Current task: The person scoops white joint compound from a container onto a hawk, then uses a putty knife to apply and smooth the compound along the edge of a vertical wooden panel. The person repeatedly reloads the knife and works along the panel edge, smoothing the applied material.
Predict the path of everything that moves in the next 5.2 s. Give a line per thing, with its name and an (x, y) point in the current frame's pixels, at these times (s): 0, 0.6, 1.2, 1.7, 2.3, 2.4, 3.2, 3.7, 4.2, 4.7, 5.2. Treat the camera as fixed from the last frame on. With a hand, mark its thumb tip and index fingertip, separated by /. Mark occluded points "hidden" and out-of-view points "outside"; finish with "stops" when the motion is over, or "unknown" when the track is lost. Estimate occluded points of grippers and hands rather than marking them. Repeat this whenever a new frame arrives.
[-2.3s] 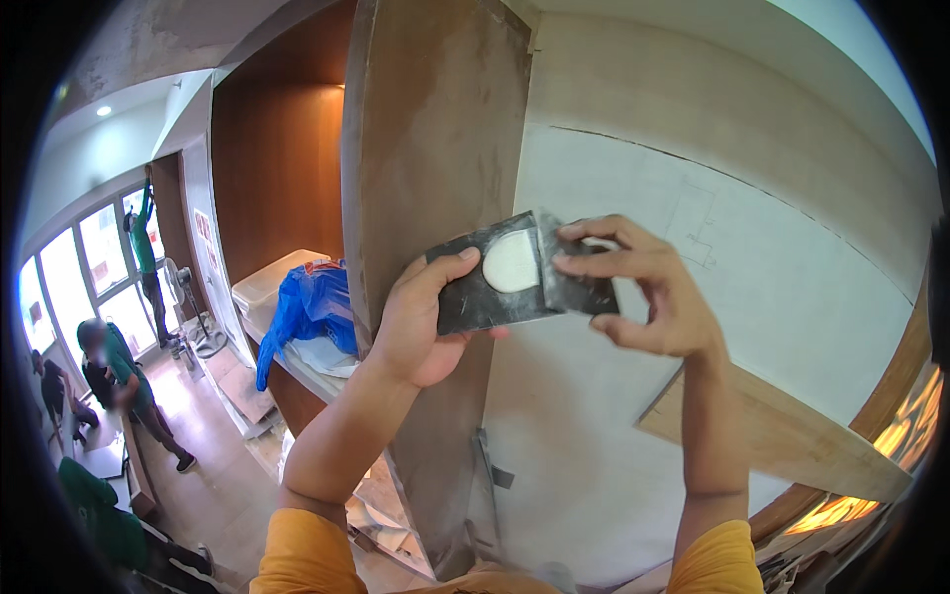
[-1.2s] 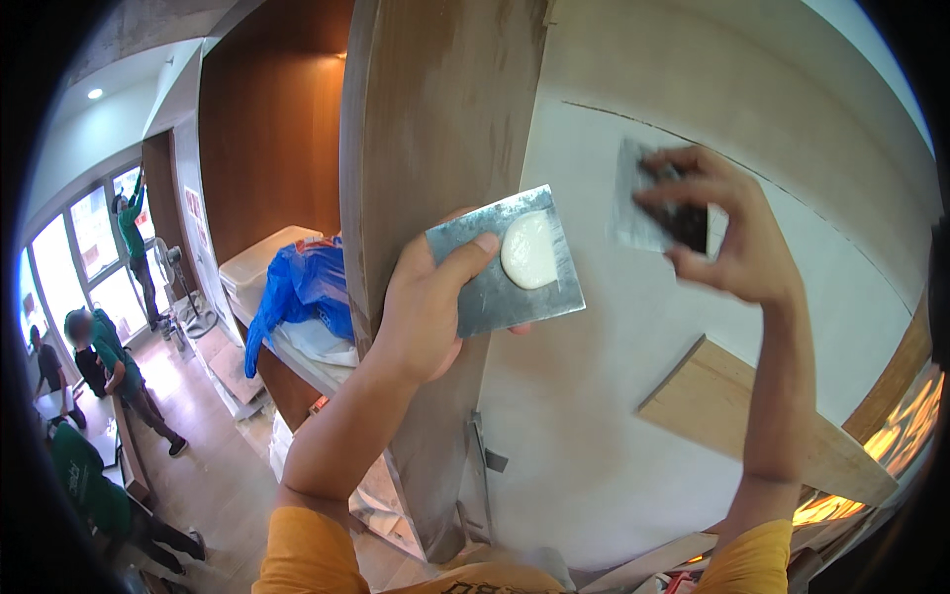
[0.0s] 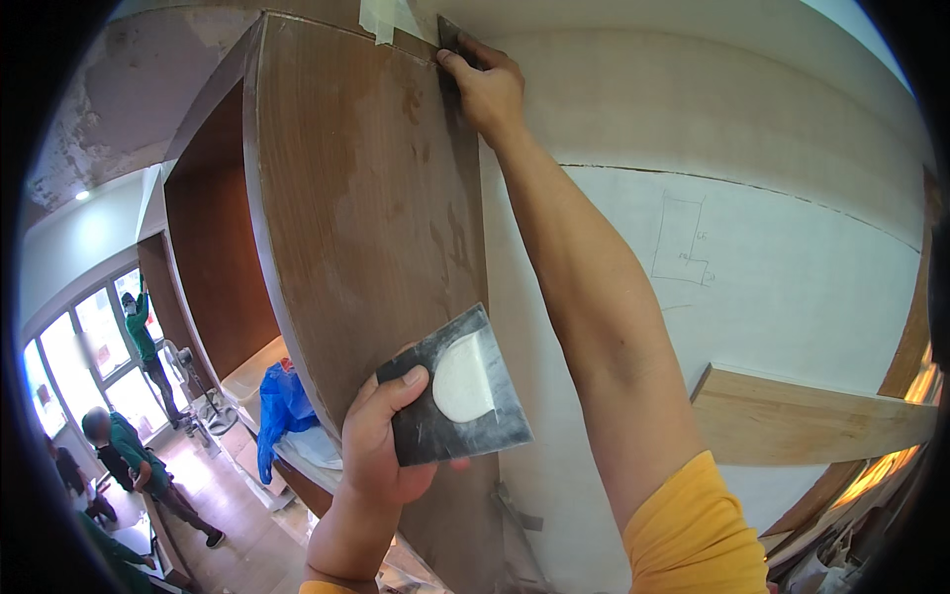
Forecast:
flat metal putty scraper: (453, 389) (456, 389) (438, 353) (482, 344) (545, 389) (520, 355) (512, 400) (509, 404) (509, 409) (498, 412) (492, 413)
flat metal putty scraper: (457, 45) (450, 48) (550, 408) (648, 355) (704, 362) (702, 348) (662, 389) (656, 365) (550, 97) (493, 48) (472, 47)
left hand: (410, 364)/(446, 354) (413, 366)/(440, 354) (401, 336)/(429, 325) (467, 368)/(491, 318) (510, 429)/(543, 380) (506, 395)/(526, 348) (465, 393)/(507, 382) (469, 400)/(505, 383) (476, 415)/(506, 394) (464, 422)/(484, 400) (458, 424)/(485, 402)
right hand: (444, 56)/(466, 41) (459, 63)/(463, 49) (603, 478)/(535, 402) (693, 352)/(658, 333) (741, 371)/(717, 339) (716, 378)/(713, 321) (694, 399)/(654, 392) (705, 376)/(656, 358) (563, 120)/(559, 109) (497, 74)/(498, 48) (476, 74)/(482, 46)

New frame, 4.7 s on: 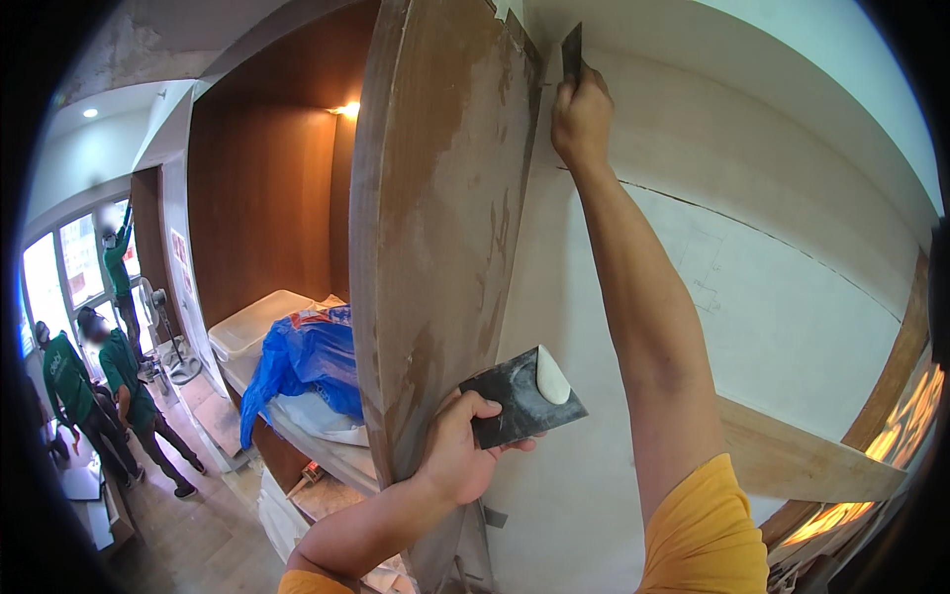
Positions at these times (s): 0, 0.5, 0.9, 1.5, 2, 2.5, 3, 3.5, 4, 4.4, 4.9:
flat metal putty scraper: (522, 398) (518, 398) (520, 400) (517, 400) (517, 398) (490, 399) (509, 400) (531, 431) (526, 429) (523, 410) (525, 408)
flat metal putty scraper: (573, 55) (552, 48) (544, 36) (539, 51) (603, 71) (566, 423) (637, 370) (654, 400) (628, 415) (654, 356) (607, 103)
left hand: (491, 404)/(507, 385) (486, 405)/(510, 387) (486, 408)/(503, 388) (477, 404)/(500, 383) (482, 399)/(503, 381) (471, 385)/(493, 377) (481, 386)/(499, 377) (517, 408)/(532, 397) (513, 402)/(526, 394) (503, 392)/(515, 384) (500, 392)/(510, 381)
right hand: (571, 80)/(576, 56) (551, 74)/(561, 49) (543, 73)/(553, 45) (540, 84)/(551, 48) (615, 97)/(607, 78) (561, 451)/(577, 413) (649, 412)/(636, 368) (690, 412)/(660, 406) (674, 425)/(637, 428) (686, 374)/(666, 356) (613, 126)/(614, 119)

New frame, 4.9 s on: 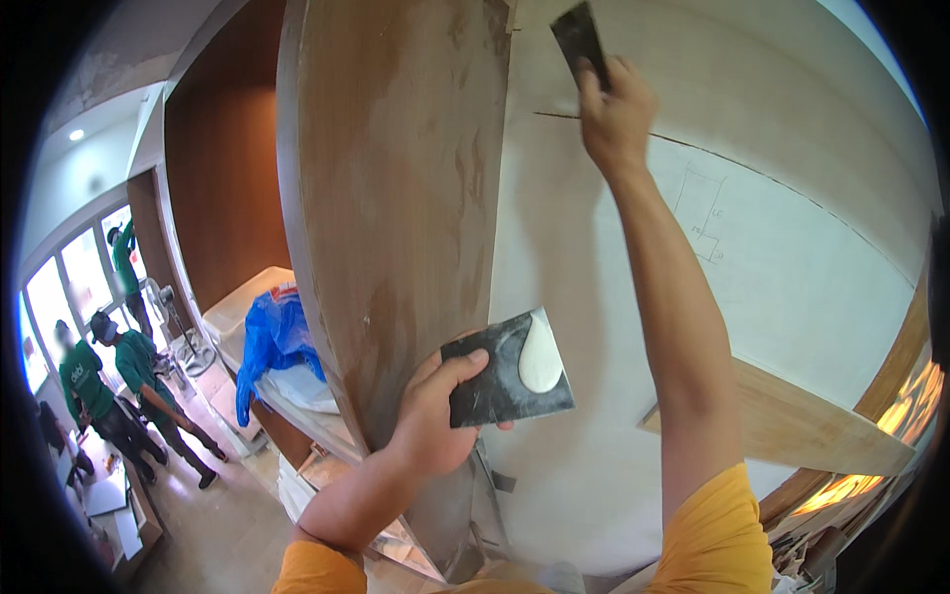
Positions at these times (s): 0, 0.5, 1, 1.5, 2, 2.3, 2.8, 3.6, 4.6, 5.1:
flat metal putty scraper: (506, 370) (506, 376) (510, 380) (509, 384) (510, 390) (508, 386) (513, 382) (514, 381) (513, 371) (515, 363)
flat metal putty scraper: (580, 45) (535, 12) outside outside (510, 1) outside (551, 23) (531, 8) outside (635, 353)
left hand: (477, 353)/(491, 342) (475, 361)/(500, 344) (477, 365)/(504, 348) (475, 365)/(505, 349) (477, 374)/(507, 356) (477, 365)/(501, 352) (482, 365)/(510, 350) (488, 362)/(514, 348) (484, 356)/(504, 342) (486, 353)/(505, 348)
right hand: (589, 67)/(590, 60) (541, 16)/(539, 3) (516, 17)/outside (515, 17)/outside (517, 21)/(515, 2) (552, 20)/(554, 6) outside/(562, 10) outside outside (649, 392)/(661, 335)

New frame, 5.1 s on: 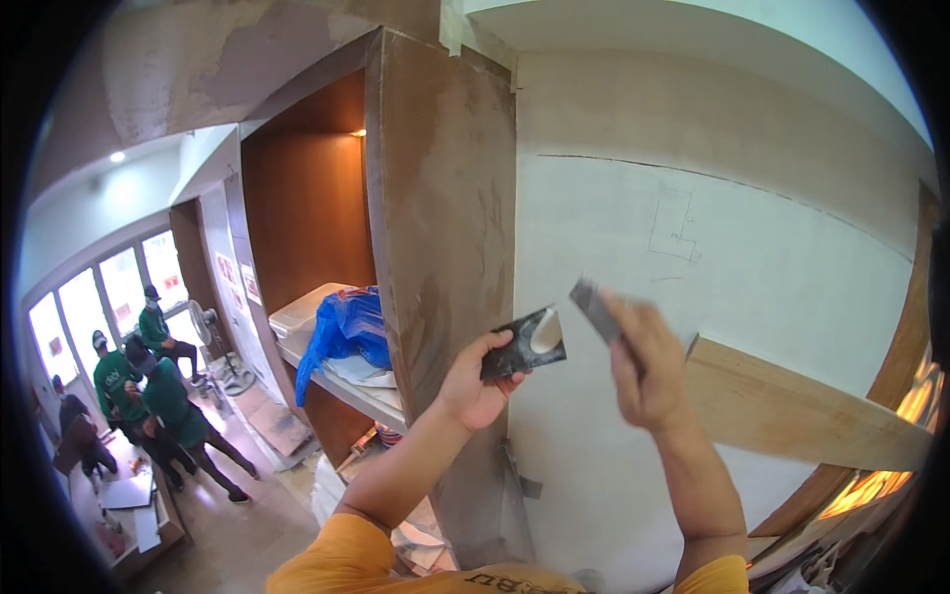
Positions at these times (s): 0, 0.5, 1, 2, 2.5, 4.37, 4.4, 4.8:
flat metal putty scraper: (524, 343) (541, 443) (495, 479) (501, 467) hidden (521, 417) stops
flat metal putty scraper: (597, 310) (586, 436) (575, 473) (590, 478) hidden (503, 47) (503, 48) (500, 62)
left hand: (501, 334)/(517, 332) (521, 432)/(538, 431) (476, 475)/(486, 469) (484, 461)/(495, 459) (461, 417)/(478, 413) (505, 412)/(510, 410) stops
right hand: (616, 345)/(608, 292) (605, 452)/(573, 439) (585, 480)/(571, 458) (605, 477)/(601, 467) (619, 486)/(577, 479) (535, 66)/(523, 45) (534, 67)/(522, 46) (518, 88)/(507, 53)

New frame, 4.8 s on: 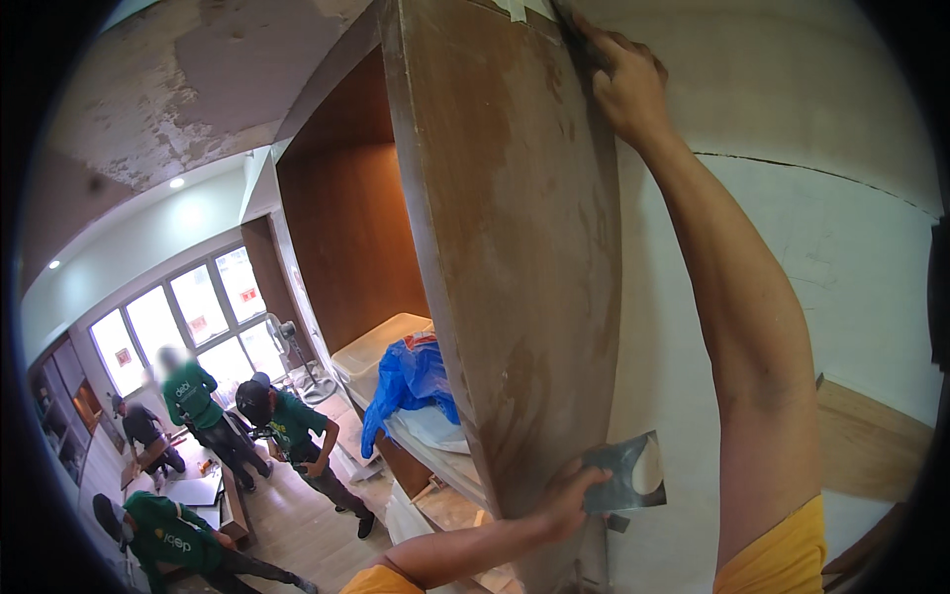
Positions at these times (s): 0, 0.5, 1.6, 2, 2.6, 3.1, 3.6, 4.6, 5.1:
flat metal putty scraper: (623, 474) (620, 471) (624, 470) (618, 457) (705, 508) (676, 455) (671, 440) (679, 445) (659, 421)
flat metal putty scraper: (576, 36) (598, 3) (560, 22) (821, 308) (754, 522) (816, 541) (776, 552) (819, 565) hidden
left hand: (603, 473)/(610, 464) (603, 467)/(607, 459) (604, 467)/(606, 456) (600, 446)/(605, 443) (685, 482)/(701, 481) (668, 431)/(674, 438) (665, 417)/(668, 424) (663, 425)/(673, 424) (610, 383)/(627, 394)
right hand: (605, 68)/(582, 24) (633, 27)/outside (599, 55)/(563, 11) (823, 337)/(836, 284) (741, 530)/(763, 506) (814, 554)/(826, 532) (782, 557)/(789, 543) (826, 568)/(831, 555) unknown

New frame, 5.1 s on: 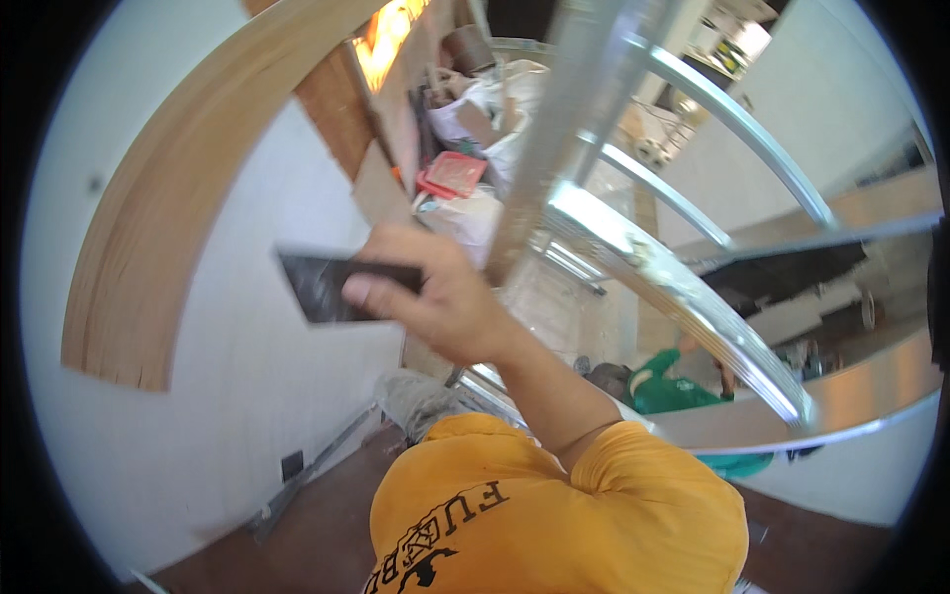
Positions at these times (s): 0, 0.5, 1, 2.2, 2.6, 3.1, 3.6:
flat metal putty scraper: (155, 559) (154, 556) (153, 553) (174, 546) (182, 536) (209, 519) (259, 437)
flat metal putty scraper: (341, 287) (493, 381) (488, 373) (558, 317) (573, 315) (575, 324) (530, 311)
right hand: (356, 292)/(362, 286) (493, 374)/(505, 361) (485, 368)/(497, 354) (568, 329)/(573, 319) (579, 326)/(586, 321) (572, 332)/(574, 337) (545, 360)/(549, 341)

